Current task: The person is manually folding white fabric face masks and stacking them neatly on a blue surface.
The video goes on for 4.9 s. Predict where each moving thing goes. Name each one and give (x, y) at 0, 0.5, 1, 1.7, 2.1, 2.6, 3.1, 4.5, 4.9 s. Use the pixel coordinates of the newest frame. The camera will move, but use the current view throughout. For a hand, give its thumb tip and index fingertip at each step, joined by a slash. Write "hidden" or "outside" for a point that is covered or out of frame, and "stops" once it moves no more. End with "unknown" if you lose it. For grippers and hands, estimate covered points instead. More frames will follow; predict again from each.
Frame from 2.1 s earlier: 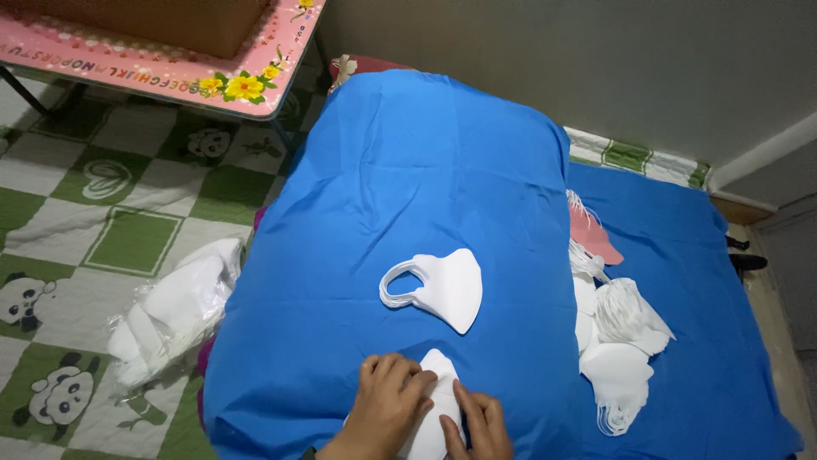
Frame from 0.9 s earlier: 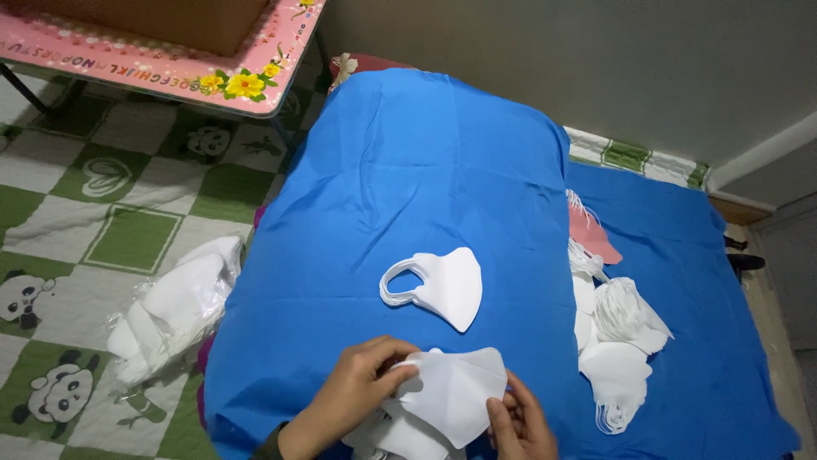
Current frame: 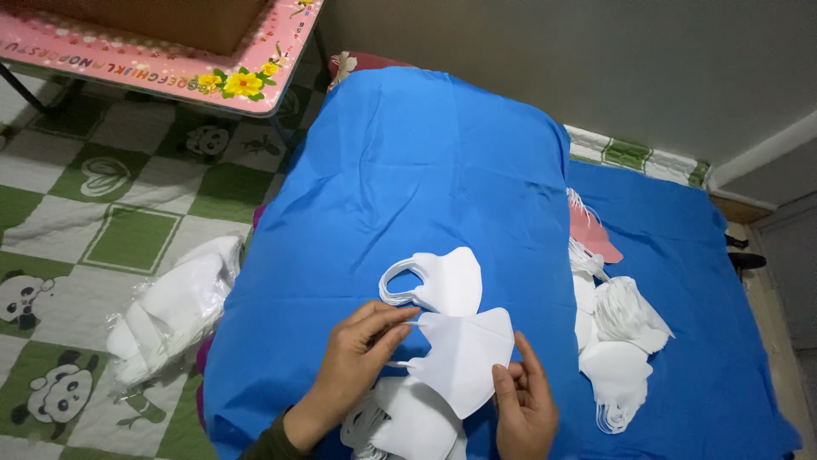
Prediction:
white fabric face mask: (467, 358) (472, 289) (455, 284) (444, 287) (443, 287) (451, 283) stops
white fabric face mask: (415, 420) (415, 420) (415, 420) (415, 420) (415, 420) (415, 420) (415, 420) (434, 416) (457, 380)
left hand: (408, 333)/(418, 312) (415, 260)/(422, 243) (404, 268)/(411, 248) (394, 276)/(403, 261) (394, 275)/(402, 261) (405, 323)/(403, 298) (429, 397)/(437, 369) (434, 395)/(426, 391) (423, 388)/(433, 350)
right hand: (496, 374)/(520, 340) (503, 296)/(517, 266) (485, 285)/(492, 263) (472, 291)/(469, 271) (472, 294)/(466, 270) (485, 341)/(493, 314) (446, 411)/(458, 376) (458, 419)/(461, 390) (481, 396)/(495, 364)

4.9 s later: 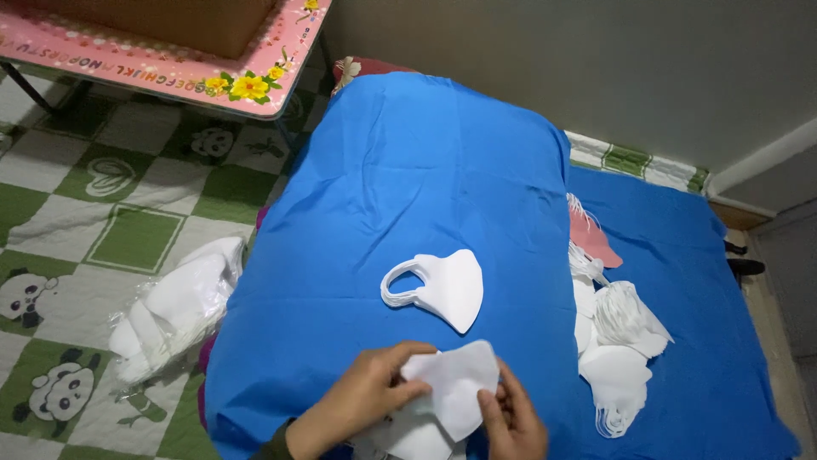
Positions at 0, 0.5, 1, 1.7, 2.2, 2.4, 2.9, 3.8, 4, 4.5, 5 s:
white fabric face mask: (457, 386) (467, 304) (452, 289) (444, 292) (452, 290) stops
white fabric face mask: (416, 437) (416, 437) (416, 437) (416, 437) (416, 437) (416, 437) (416, 437) (432, 410) (431, 416) (433, 429) (459, 401)
left hand: (423, 394)/(434, 356) (409, 272)/(413, 263) (401, 271)/(404, 254) (395, 280)/(403, 266) (401, 278)/(398, 258) (400, 297)/(378, 255) (433, 407)/(440, 378) (431, 408)/(429, 400) (436, 417)/(429, 406) (434, 421)/(430, 403) (408, 386)/(419, 355)
right hand: (481, 402)/(495, 370) (495, 311)/(514, 279) (482, 288)/(485, 264) (473, 295)/(469, 277) (480, 298)/(489, 271) (480, 348)/(497, 316) (443, 417)/(458, 381) (442, 421)/(458, 387) (449, 426)/(462, 395) (472, 432)/(472, 424) (498, 415)/(507, 387)

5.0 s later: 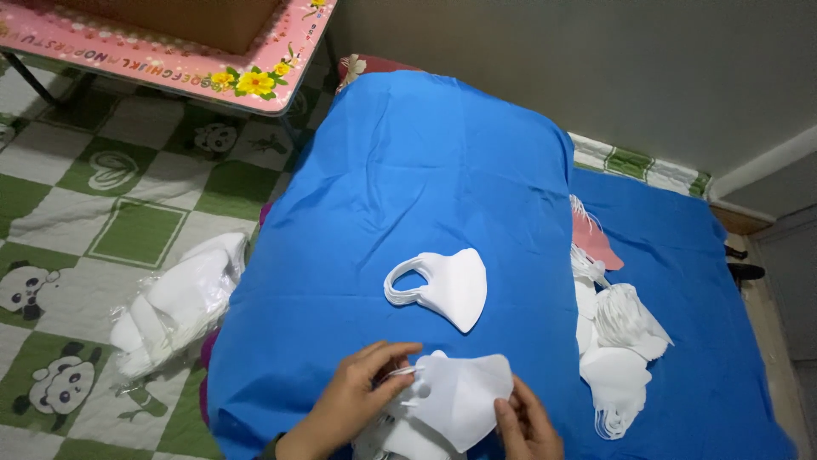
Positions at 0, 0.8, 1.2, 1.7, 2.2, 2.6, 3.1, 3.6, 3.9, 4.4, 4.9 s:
white fabric face mask: (463, 397) (462, 280) (454, 281) stops
white fabric face mask: (415, 441) (415, 441) (415, 441) (415, 441) (415, 441) (415, 441) (415, 441) (415, 441) (415, 441) (424, 409) (422, 406)
left hand: (410, 382)/(422, 351) (413, 265)/(421, 248) (403, 274)/(412, 251) (397, 280)/(411, 262) (403, 277)/(406, 253) (425, 363)/(423, 341) (429, 387)/(437, 366) (430, 387)/(436, 374) (437, 382)/(434, 378) (439, 383)/(440, 383) (435, 375)/(438, 358)
right hand: (498, 412)/(507, 384) (494, 276)/(494, 258) (484, 279)/(480, 261) (474, 288)/(464, 268) (484, 291)/(475, 265) (481, 368)/(483, 344) (446, 404)/(457, 374) (445, 408)/(455, 376) (445, 406)/(455, 376) (446, 409)/(452, 387) (448, 413)/(455, 386)

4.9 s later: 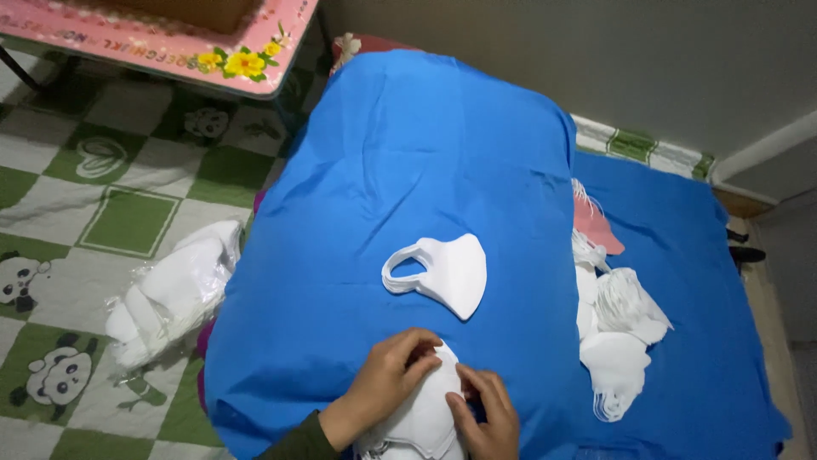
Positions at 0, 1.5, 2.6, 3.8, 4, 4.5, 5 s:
white fabric face mask: (428, 401) (429, 403) (434, 398) (454, 269) stops
left hand: (437, 362)/(440, 346) (438, 374)/(448, 362) (437, 393)/(434, 349) (401, 250)/(407, 232) (402, 259)/(407, 239) (399, 262)/(410, 242) (407, 258)/(395, 232)
right hand: (450, 399)/(457, 373) (446, 398)/(455, 372) (470, 404)/(468, 387) (486, 272)/(487, 251) (482, 271)/(482, 252) (479, 279)/(472, 259) (487, 292)/(496, 265)

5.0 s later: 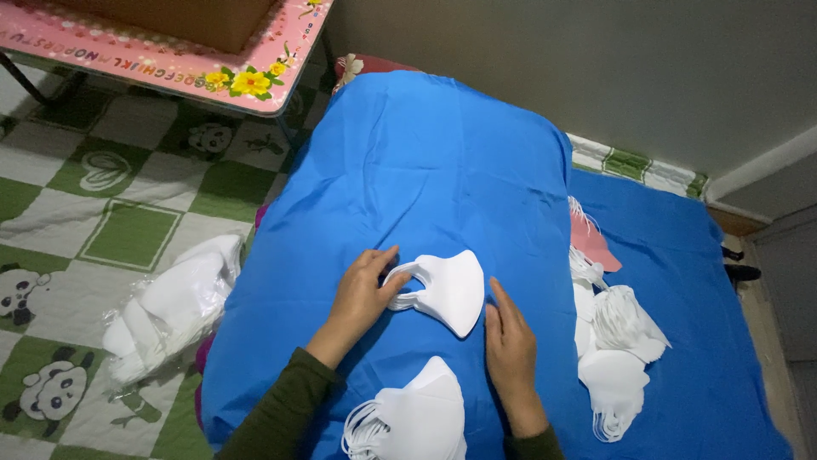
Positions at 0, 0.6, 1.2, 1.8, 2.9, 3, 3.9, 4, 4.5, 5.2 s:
white fabric face mask: (424, 414) (424, 414) (430, 417) (423, 416) (432, 433) (432, 432) (471, 303) (464, 293) (454, 288) (445, 292)
left hand: (407, 276)/(396, 250) (442, 402)/(436, 362) (431, 396)/(437, 366) (426, 384)/(423, 379) (435, 409)/(434, 407) (434, 408)/(433, 403) (414, 278)/(420, 261) (414, 270)/(419, 253) (401, 275)/(408, 256) (397, 277)/(401, 266)
right hand: (486, 311)/(494, 284) (456, 394)/(463, 369) (451, 407)/(457, 388) (453, 410)/(450, 402) (456, 438)/(455, 423) (457, 439)/(454, 417) (502, 310)/(514, 276) (495, 297)/(504, 269) (483, 289)/(485, 268) (478, 298)/(471, 277)

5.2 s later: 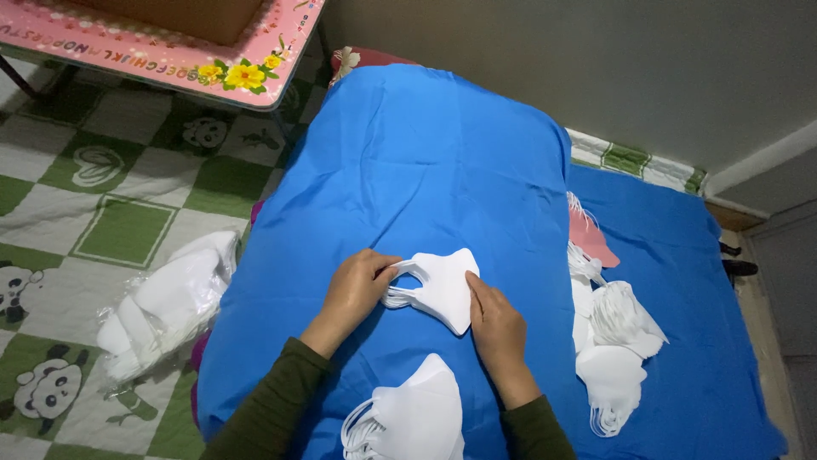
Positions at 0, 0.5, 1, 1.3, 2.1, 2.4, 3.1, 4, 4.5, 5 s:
white fabric face mask: (421, 413) (421, 413) (421, 413) (421, 413) (423, 425) (430, 424) (472, 366) (451, 286) stops
left hand: (395, 273)/(399, 261) (399, 299)/(378, 262) (426, 398)/(434, 370) (426, 397)/(428, 375) (428, 405)/(420, 397) (432, 415)/(432, 386) (411, 348)/(423, 331) (401, 267)/(407, 250) (396, 273)/(406, 257) (405, 270)/(372, 227)
right hand: (476, 294)/(469, 273) (491, 345)/(496, 326) (442, 405)/(454, 375) (441, 407)/(452, 377) (451, 422)/(452, 412) (474, 419)/(475, 410) (511, 368)/(522, 346) (484, 278)/(488, 258) (477, 288)/(466, 266) (504, 319)/(520, 291)

